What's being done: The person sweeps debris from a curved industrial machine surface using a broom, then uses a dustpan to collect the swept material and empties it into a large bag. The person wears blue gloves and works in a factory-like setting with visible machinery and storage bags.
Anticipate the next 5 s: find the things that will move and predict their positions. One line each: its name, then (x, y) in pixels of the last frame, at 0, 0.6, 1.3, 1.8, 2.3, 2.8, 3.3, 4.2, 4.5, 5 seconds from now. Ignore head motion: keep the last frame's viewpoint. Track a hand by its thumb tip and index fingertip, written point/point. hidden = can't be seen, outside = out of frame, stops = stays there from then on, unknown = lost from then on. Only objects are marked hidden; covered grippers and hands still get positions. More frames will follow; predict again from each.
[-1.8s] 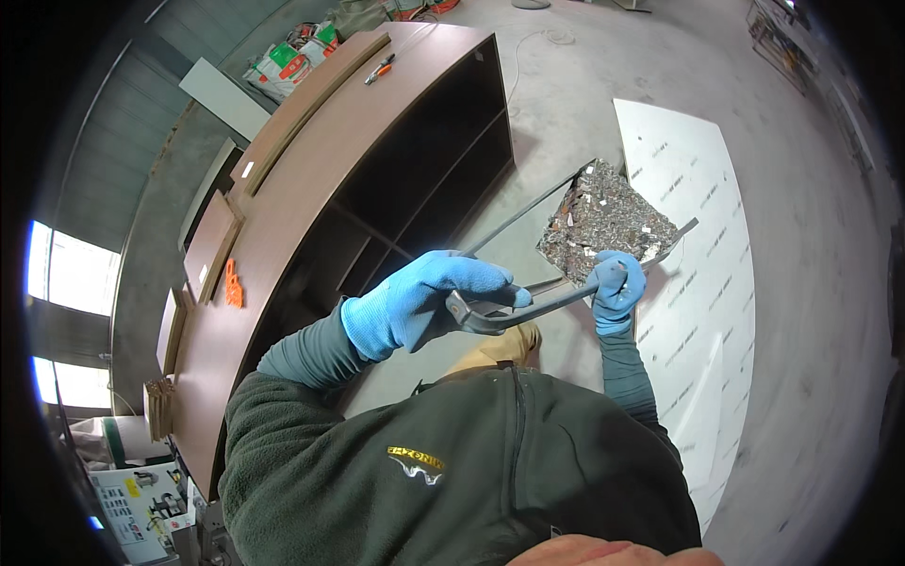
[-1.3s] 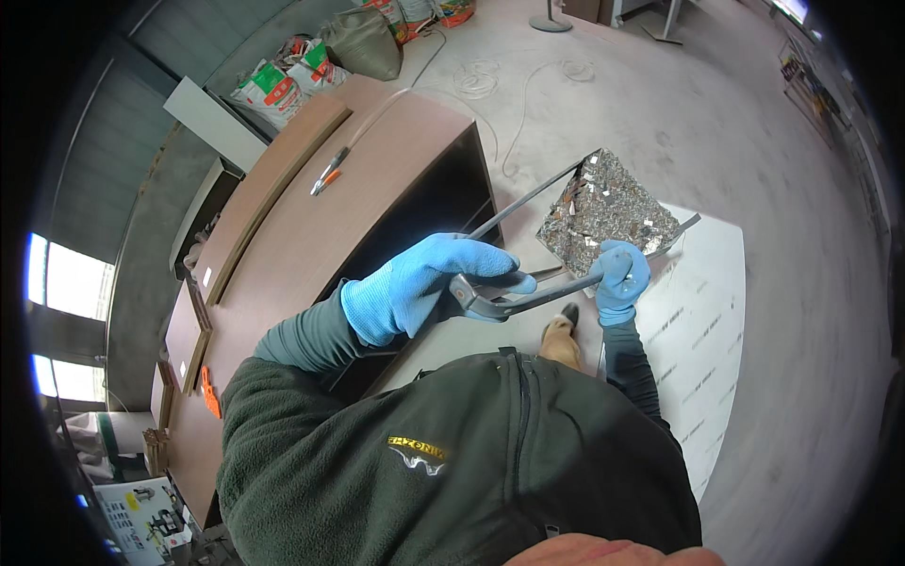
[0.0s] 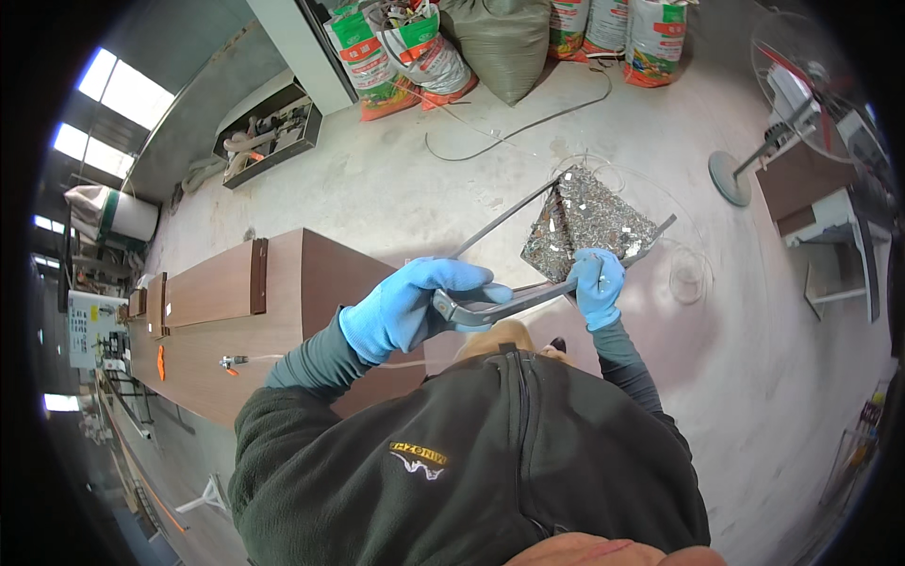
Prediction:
long-handled metal dustpan: (580, 231) (489, 64) outside outside outside outside outside outside outside outside
large olive woven sack: (501, 42) (501, 42) (501, 42) (501, 42) (501, 42) (501, 42) (501, 42) (541, 45) stops
left hand: (463, 266)/(490, 275) (415, 75)/(433, 83) outside outside outside outside outside outside outside outside
right hand: (584, 257)/(580, 260) (504, 98)/(505, 106) outside outside outside outside outside (537, 53)/(540, 57) (536, 24)/(541, 25) (547, 44)/(548, 45)

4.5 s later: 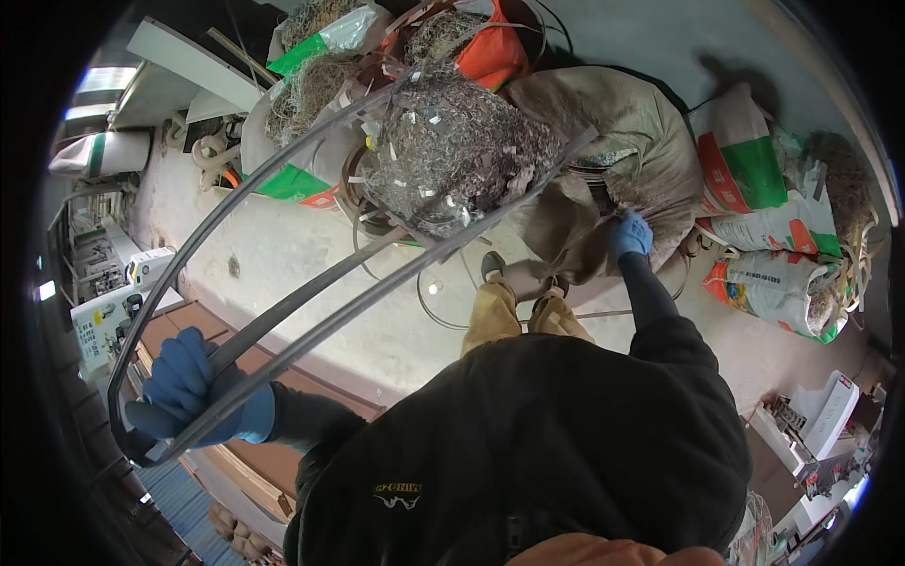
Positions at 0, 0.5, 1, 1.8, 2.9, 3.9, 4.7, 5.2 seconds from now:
long-handled metal dustpan: (452, 163) (480, 151) (489, 143) (583, 189) (658, 155) (617, 166) (664, 185) (686, 194)
large olive woven sack: (615, 170) (613, 170) (608, 150) (609, 157) (615, 167) (613, 179) (594, 148) (587, 140)
left hand: (137, 413)/(186, 412) (98, 341)/(148, 363) (109, 362)/(92, 329) (81, 259)/(158, 312) outside outside unknown
right hand: (615, 223)/(622, 219) (613, 279)/(615, 264) (611, 192)/(617, 191) (716, 164)/(715, 169) (729, 233)/(731, 236) (702, 249)/(698, 244) (723, 167)/(721, 172) (737, 155)/(727, 166)

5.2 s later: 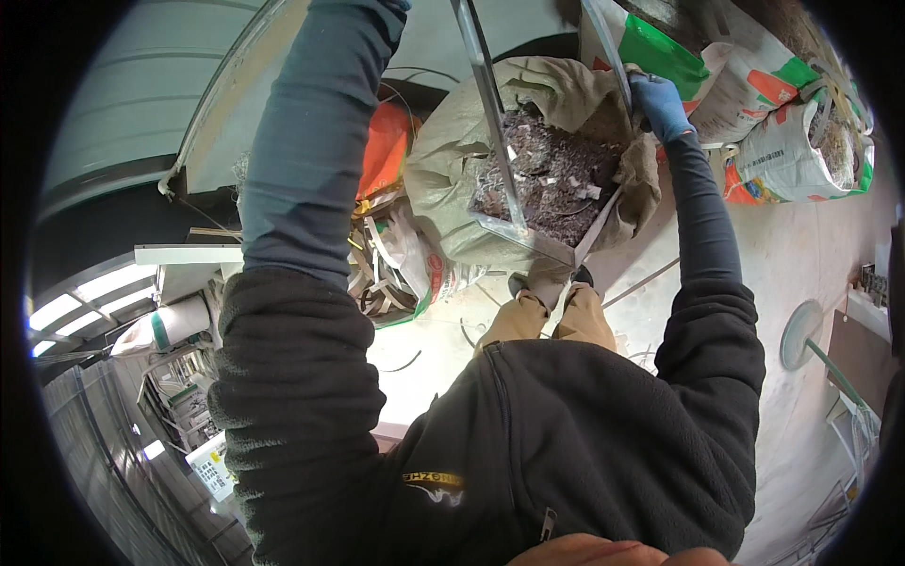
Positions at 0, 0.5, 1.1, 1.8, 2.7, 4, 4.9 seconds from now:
long-handled metal dustpan: (544, 184) (538, 169) (556, 148) (559, 171) (564, 168) (531, 160) (465, 181)
large olive woven sack: (523, 149) (519, 147) (511, 132) (498, 142) (488, 150) (501, 132) (506, 136)
left hand: outside outside outside (429, 135)/(435, 145) (458, 193)/(454, 180) (519, 131)/(518, 147) (444, 170)/(438, 175)
right hand: (631, 73)/(631, 92) (633, 96)/(641, 98) (599, 51)/(610, 62) (616, 58)/(620, 72) (624, 45)/(624, 54) (581, 21)/(588, 40) (570, 51)/(569, 63)

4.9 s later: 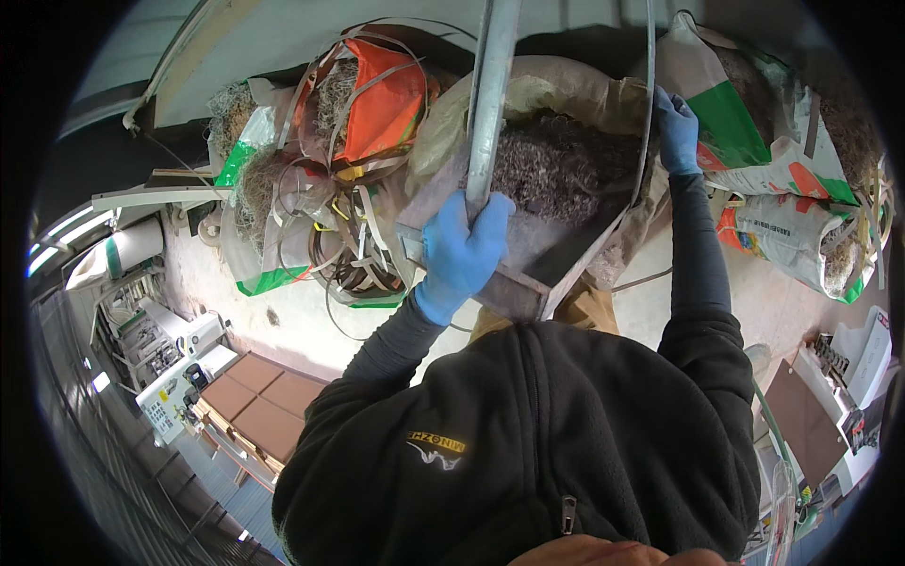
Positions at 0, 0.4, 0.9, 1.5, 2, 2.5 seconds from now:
long-handled metal dustpan: (526, 226) (519, 245) (535, 260) (511, 307) (445, 323) (408, 351)
large olive woven sack: (552, 149) (537, 150) (538, 154) (545, 162) (548, 170) (549, 173)
left hand: (505, 207)/(495, 208) (477, 205)/(483, 216) (479, 218)/(492, 228) (423, 311)/(442, 319) (362, 332)/(382, 338) (333, 366)/(355, 369)
right hand: (655, 89)/(647, 98) (648, 87)/(641, 98) (639, 81)/(634, 97) (616, 67)/(618, 79) (619, 71)/(630, 61) (617, 244)/(634, 240)

